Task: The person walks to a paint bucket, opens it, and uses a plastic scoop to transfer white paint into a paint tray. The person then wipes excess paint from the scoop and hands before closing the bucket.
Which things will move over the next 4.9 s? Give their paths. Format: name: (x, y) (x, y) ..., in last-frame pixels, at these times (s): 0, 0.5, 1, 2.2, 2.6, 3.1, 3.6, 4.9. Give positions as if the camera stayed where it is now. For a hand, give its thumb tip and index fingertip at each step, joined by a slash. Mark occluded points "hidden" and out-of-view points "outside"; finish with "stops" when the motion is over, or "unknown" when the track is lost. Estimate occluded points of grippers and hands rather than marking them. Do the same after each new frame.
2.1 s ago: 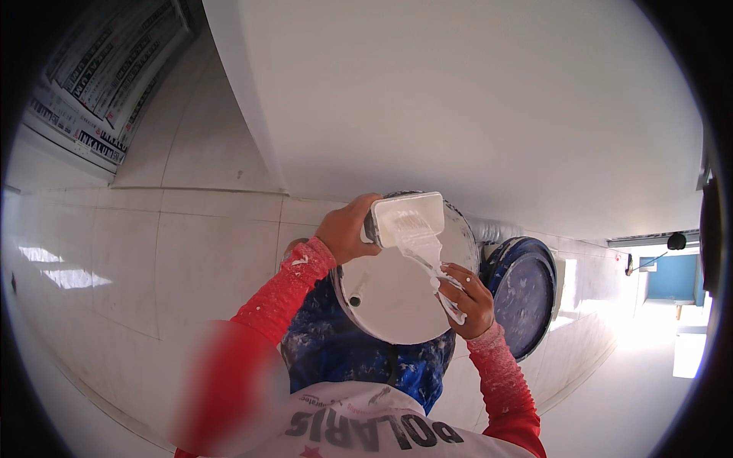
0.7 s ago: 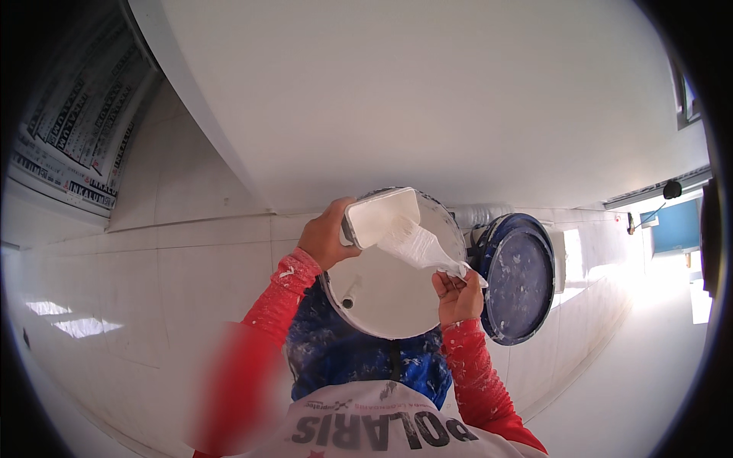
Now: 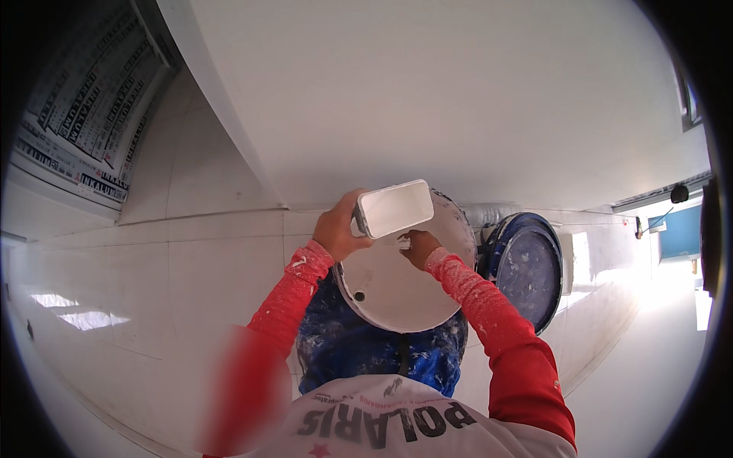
wide paint-covered brush: (404, 242) (475, 248) (418, 241) (435, 250) (476, 224) (445, 229) (418, 247) (466, 248)
right hand: (401, 248)/(401, 237) (510, 265)/(513, 248) (439, 282)/(436, 266) (479, 269)/(471, 263) (506, 248)/(512, 234) (483, 246)/(486, 232) (440, 291)/(438, 278) (512, 245)/(504, 244)

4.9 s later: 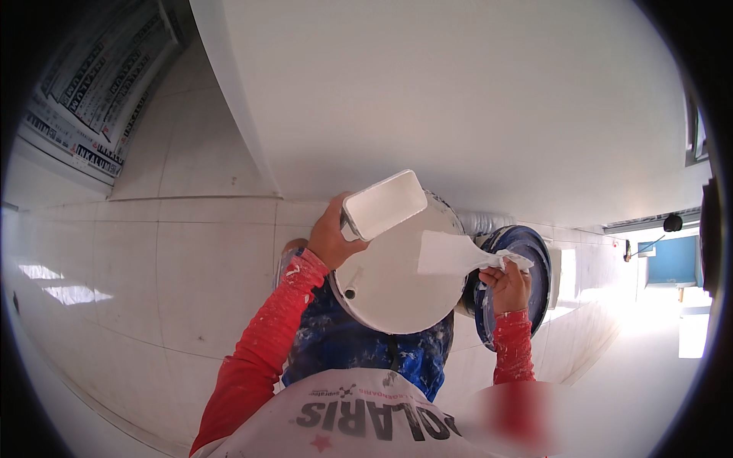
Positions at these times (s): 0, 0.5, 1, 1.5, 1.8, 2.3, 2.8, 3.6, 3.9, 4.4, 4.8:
wide paint-covered brush: (460, 255) (420, 217) (414, 222) (422, 227) (435, 237) (446, 230) (411, 233) (419, 246) (406, 234) (480, 232) (413, 228)
right hand: (506, 256)/(498, 255) (451, 227)/(457, 221) (436, 241)/(449, 237) (445, 246)/(460, 240) (464, 258)/(478, 253) (476, 269)/(483, 243) (442, 268)/(434, 258) (418, 259)/(420, 245) (399, 243)/(404, 231) (521, 249)/(522, 232) (441, 264)/(435, 248)

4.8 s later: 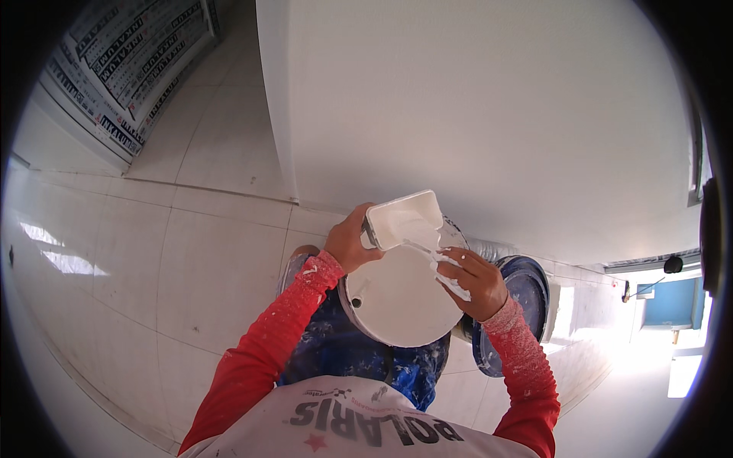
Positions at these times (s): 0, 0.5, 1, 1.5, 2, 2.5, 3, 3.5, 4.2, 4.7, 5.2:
wide paint-covered brush: (425, 245) (434, 264) (437, 241) (445, 258) (415, 251) (437, 273) (442, 240) (433, 260) (431, 246) (458, 270) (407, 246)
right hand: (447, 282)/(444, 265) (463, 311)/(459, 292) (476, 259)/(469, 253) (486, 279)/(480, 272) (410, 256)/(418, 243) (467, 277)/(467, 267) (463, 269)/(464, 254) (463, 300)/(456, 287) (470, 266)/(464, 259) (492, 283)/(489, 277) (399, 256)/(406, 240)

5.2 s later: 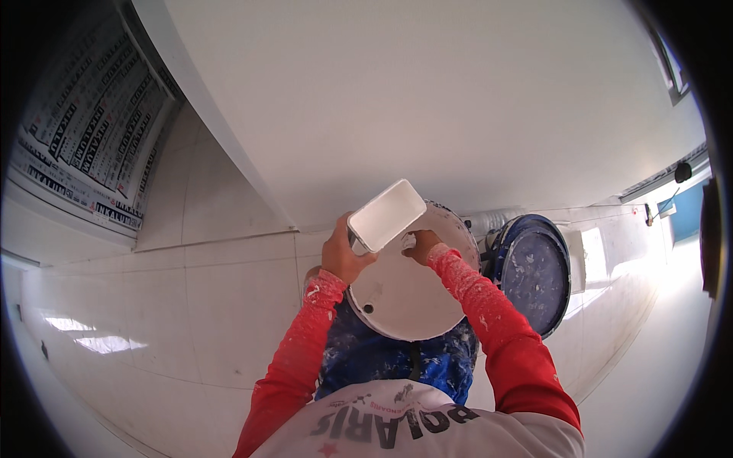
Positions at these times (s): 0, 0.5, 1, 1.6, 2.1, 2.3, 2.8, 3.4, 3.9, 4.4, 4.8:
wide paint-covered brush: (409, 240) (476, 231) (415, 241) (455, 242) (429, 235) (436, 240) (442, 239) (444, 260) (437, 219) (458, 237) (436, 227)
right hand: (404, 252)/(407, 235) (513, 248)/(515, 226) (449, 273)/(436, 263) (490, 263)/(493, 248) (470, 244)/(463, 240) (483, 250)/(474, 246) (433, 244)/(437, 238) (478, 252)/(475, 246) (484, 226)/(479, 222) (506, 240)/(502, 237) (471, 261)/(470, 240)

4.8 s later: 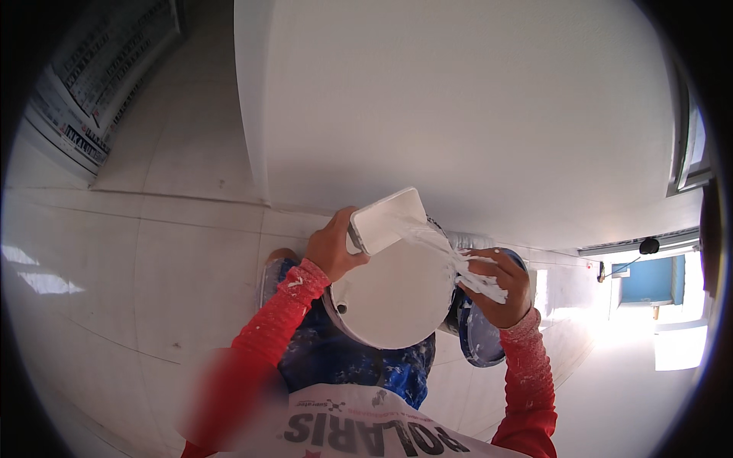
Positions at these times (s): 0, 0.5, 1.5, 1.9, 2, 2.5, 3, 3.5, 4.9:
wide paint-covered brush: (438, 245) (412, 261) (419, 271) (473, 262) (464, 252) (419, 258) (443, 251) (437, 263) (442, 273)
right hand: (463, 285)/(469, 266) (439, 304)/(430, 297) (421, 274)/(420, 265) (509, 290)/(516, 270) (489, 287)/(499, 266) (441, 300)/(438, 288) (484, 275)/(484, 262) (482, 285)/(475, 278) (462, 310)/(472, 291)

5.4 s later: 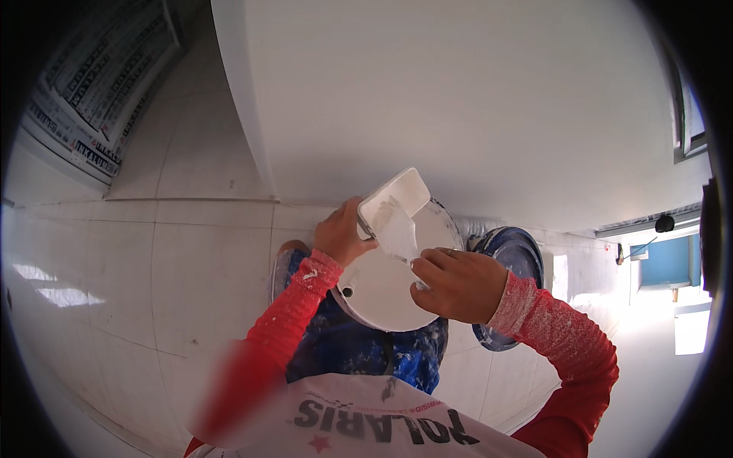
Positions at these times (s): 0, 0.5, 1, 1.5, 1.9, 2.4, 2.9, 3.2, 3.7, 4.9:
small rectangular white plastic tub: (393, 203) (394, 203) (392, 204) (390, 206) (386, 203) (387, 202) (386, 203) (383, 200) (332, 208) (247, 269)
wide paint-covered brush: (399, 238) (409, 263) (429, 231) (422, 243) (452, 233) (422, 251) (414, 242) (451, 255) (459, 255) (475, 264)
left hand: (372, 241)/(361, 202) (374, 240)/(360, 203) (374, 242)/(358, 201) (370, 242)/(354, 202) (372, 239)/(354, 202) (371, 239)/(354, 204) (370, 240)/(352, 202) (371, 235)/(350, 200) (329, 247)/(300, 214) (262, 319)/(228, 315)
right hand: (433, 293)/(427, 287) (453, 313)/(453, 308) (475, 253)/(467, 246) (467, 269)/(462, 261) (469, 277)/(474, 265) (456, 301)/(448, 292) (462, 265)/(454, 257) (489, 282)/(489, 270) (501, 285)/(501, 273) (519, 295)/(513, 283)

